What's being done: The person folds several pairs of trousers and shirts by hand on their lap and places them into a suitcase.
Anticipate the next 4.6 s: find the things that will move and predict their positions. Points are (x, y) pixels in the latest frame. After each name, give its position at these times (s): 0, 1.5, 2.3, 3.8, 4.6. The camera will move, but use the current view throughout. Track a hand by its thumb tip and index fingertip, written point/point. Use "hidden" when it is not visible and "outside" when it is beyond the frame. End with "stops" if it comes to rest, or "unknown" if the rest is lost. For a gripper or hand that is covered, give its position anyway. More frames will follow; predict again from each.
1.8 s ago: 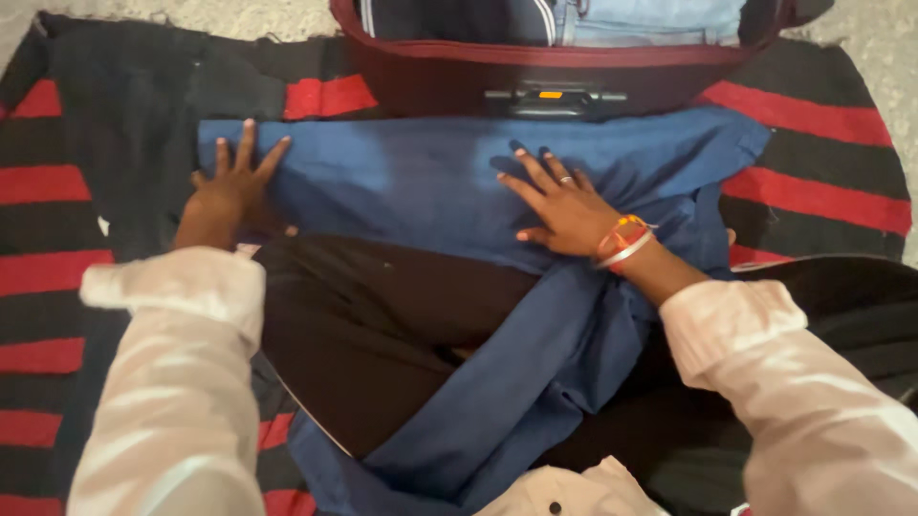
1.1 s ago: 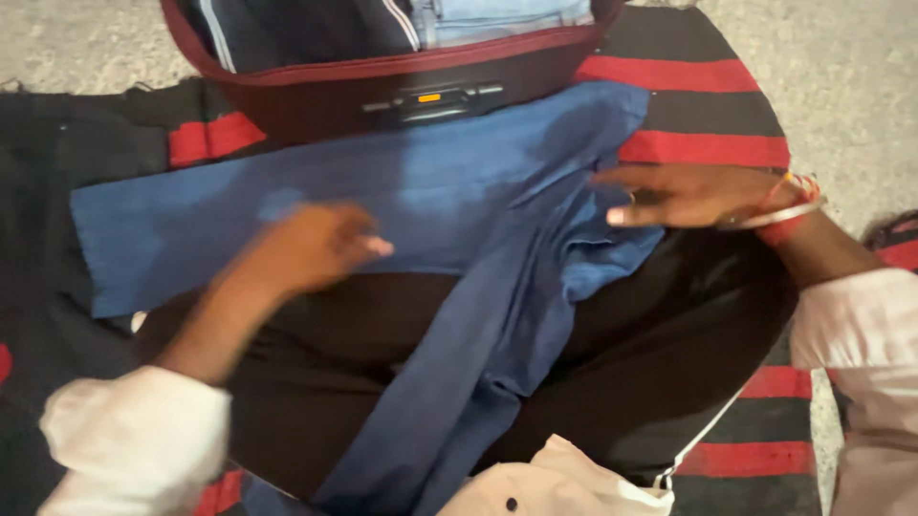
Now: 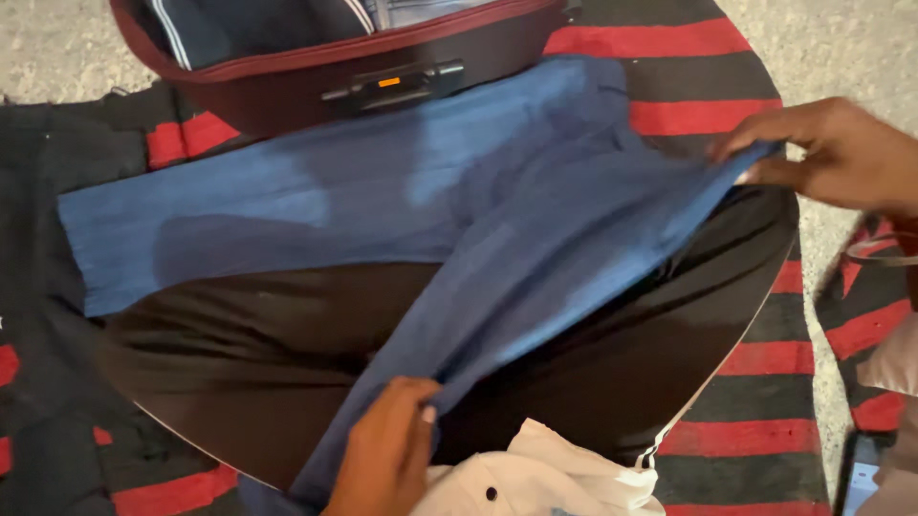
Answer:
blue trousers: (473, 229) (424, 174) (422, 159) (392, 169) (414, 173)
left hand: (427, 412)/(433, 388) (199, 182)/(171, 154) (104, 239)/(85, 238) (492, 219)/(487, 195) (469, 253)/(487, 212)
right hand: (742, 187)/(717, 169) (621, 35)/(649, 27) (658, 38)/(680, 34) (602, 88)/(609, 88) (675, 120)/(678, 117)

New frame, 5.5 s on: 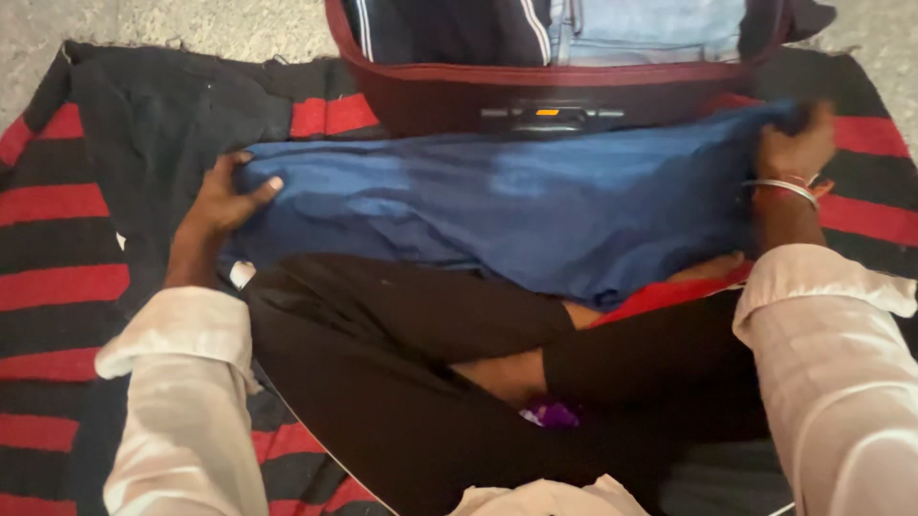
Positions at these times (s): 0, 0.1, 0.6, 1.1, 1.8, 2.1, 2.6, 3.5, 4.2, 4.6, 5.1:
blue trousers: (516, 205) (518, 201) (524, 199) (535, 201) (521, 202) (526, 205) (509, 200) (492, 199) (509, 199) stops
left hand: (277, 188)/(244, 157) (262, 178)/(248, 159) (230, 144)/(189, 119) (275, 245)/(245, 224) (256, 223)/(245, 190) (269, 230)/(244, 170) (342, 271)/(343, 248) (461, 228)/(457, 183) (617, 291)/(621, 228) (541, 217)/(517, 146) (532, 230)/(497, 142)
right hand: (767, 136)/(803, 105) (768, 129)/(812, 95) (559, 192)/(572, 171) (509, 271)/(509, 251) (525, 209)/(517, 175) (536, 214)/(519, 160) (562, 280)/(565, 264) (732, 156)/(770, 141) (748, 147)/(830, 88) (581, 204)/(585, 154) (614, 208)/(631, 161)

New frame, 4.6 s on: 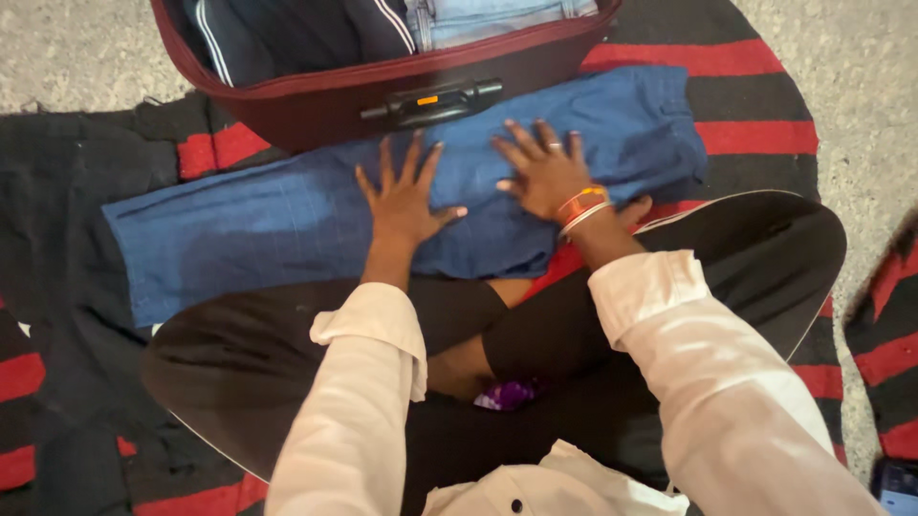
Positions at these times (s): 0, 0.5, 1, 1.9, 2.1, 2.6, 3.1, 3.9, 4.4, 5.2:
left hand: (464, 210)/(426, 145) (460, 224)/(407, 144) (339, 247)/(323, 180) (266, 282)/(237, 221) (281, 280)/(257, 225) (251, 280)/(238, 220) (545, 258)/(548, 203) (560, 246)/(568, 212) (561, 250)/(569, 213) (519, 192)/(514, 149)
right hand: (500, 189)/(493, 140) (534, 188)/(542, 137) (456, 219)/(458, 168) (349, 243)/(342, 183) (337, 264)/(317, 209) (670, 141)/(683, 115) (646, 157)/(698, 149) (661, 110)/(658, 137) (673, 87)/(682, 65) (661, 120)/(709, 73)

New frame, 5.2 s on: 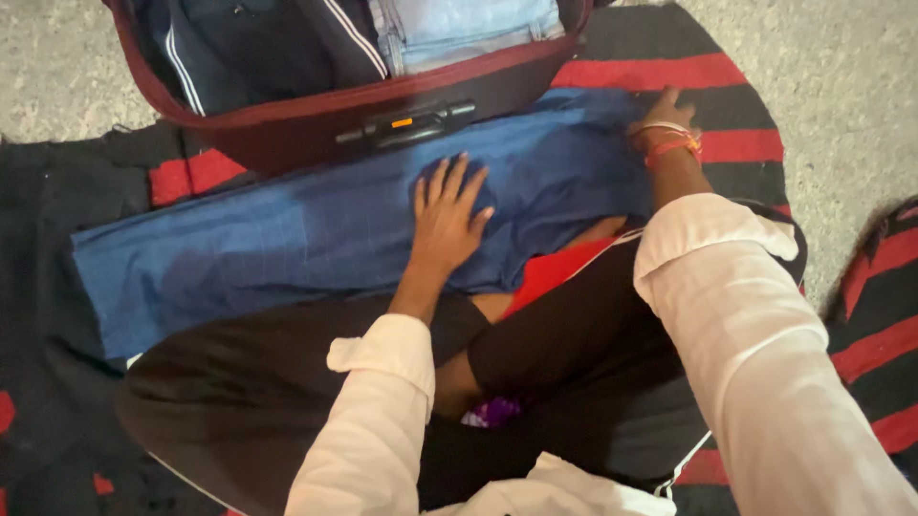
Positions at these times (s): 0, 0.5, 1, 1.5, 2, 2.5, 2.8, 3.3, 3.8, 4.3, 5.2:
blue trousers: (402, 218) (400, 227) (397, 220) (396, 215) (394, 235) stops
left hand: (489, 214)/(482, 171) (487, 205)/(470, 161) (487, 211)/(474, 177) (495, 226)/(486, 193) (445, 211)/(414, 164) (248, 313)/(228, 239) (234, 326)/(205, 245) (220, 375)/(219, 323) (222, 326)/(204, 279) (285, 334)/(279, 308) (214, 317)/(158, 249)
right hand: (629, 133)/(674, 85) (621, 108)/(678, 73) (615, 151)/(638, 162) (644, 150)/(674, 143) (522, 187)/(526, 139) (423, 302)/(371, 273) (432, 309)/(397, 292) (368, 269)/(345, 227) (342, 276)/(318, 234) (353, 259)/(326, 221) (396, 318)/(354, 270)

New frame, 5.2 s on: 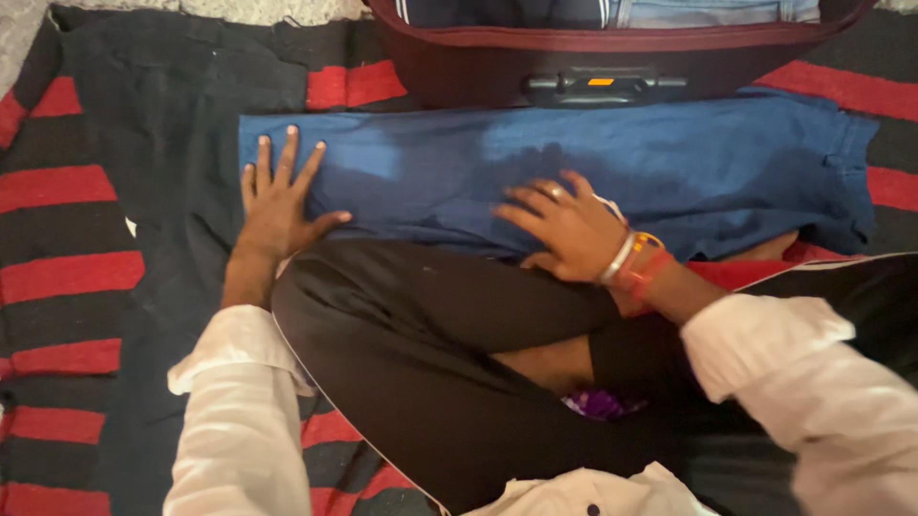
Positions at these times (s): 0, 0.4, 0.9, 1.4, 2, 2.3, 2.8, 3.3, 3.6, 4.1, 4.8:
blue trousers: (562, 176) (562, 176) (544, 190) (550, 188) (541, 185) (543, 183) (540, 185) (547, 187) stops
left hand: (349, 224)/(317, 147) (415, 238)/(424, 234) (453, 232)/(451, 225) (457, 250)/(455, 244) (507, 239)/(511, 238) (501, 260)/(505, 261) (551, 263)/(552, 257) (427, 209)/(426, 156) (295, 189)/(254, 129) (284, 190)/(252, 168) (290, 175)/(262, 148)
right hand: (528, 267)/(501, 210) (545, 234)/(548, 230) (550, 208)/(550, 193) (548, 219)/(539, 190) (557, 201)/(568, 184) (560, 187)/(572, 178) (631, 283)/(615, 266) (609, 241)/(583, 172) (548, 218)/(544, 150) (477, 237)/(467, 184) (500, 191)/(500, 166)

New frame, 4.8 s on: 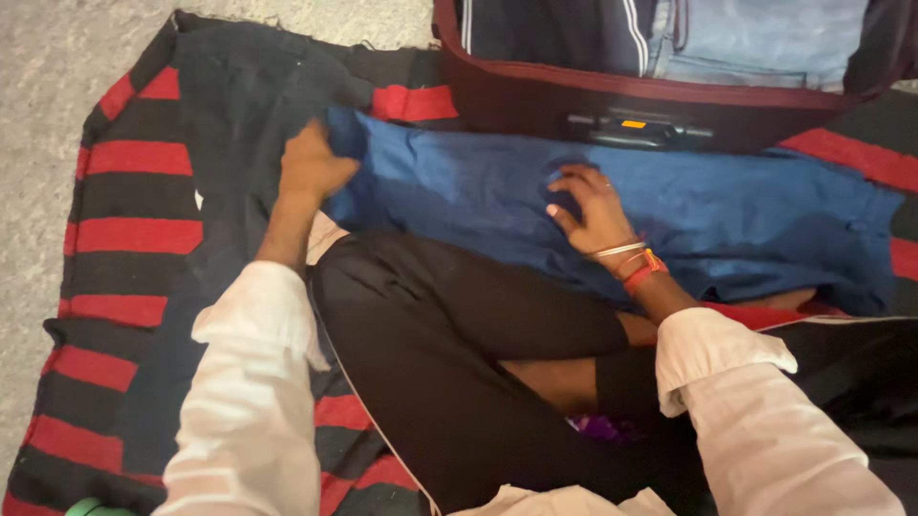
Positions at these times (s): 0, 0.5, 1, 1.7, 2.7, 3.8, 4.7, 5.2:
blue trousers: (602, 215) (670, 219) (669, 218) (669, 218) (669, 218) (677, 220) (715, 215) (735, 216)
left hand: (354, 165)/(333, 137) (573, 208)/(545, 167) (474, 193)/(453, 137) (505, 250)/(504, 146) (508, 248)/(499, 145) (493, 161)/(481, 143) (647, 231)/(634, 191) (716, 257)/(705, 201)
right hand: (550, 210)/(554, 187) (580, 205)/(587, 181) (523, 239)/(537, 186) (549, 203)/(575, 158) (519, 225)/(537, 172) (742, 202)/(729, 191) (714, 195)/(724, 167) (775, 157)/(787, 144)

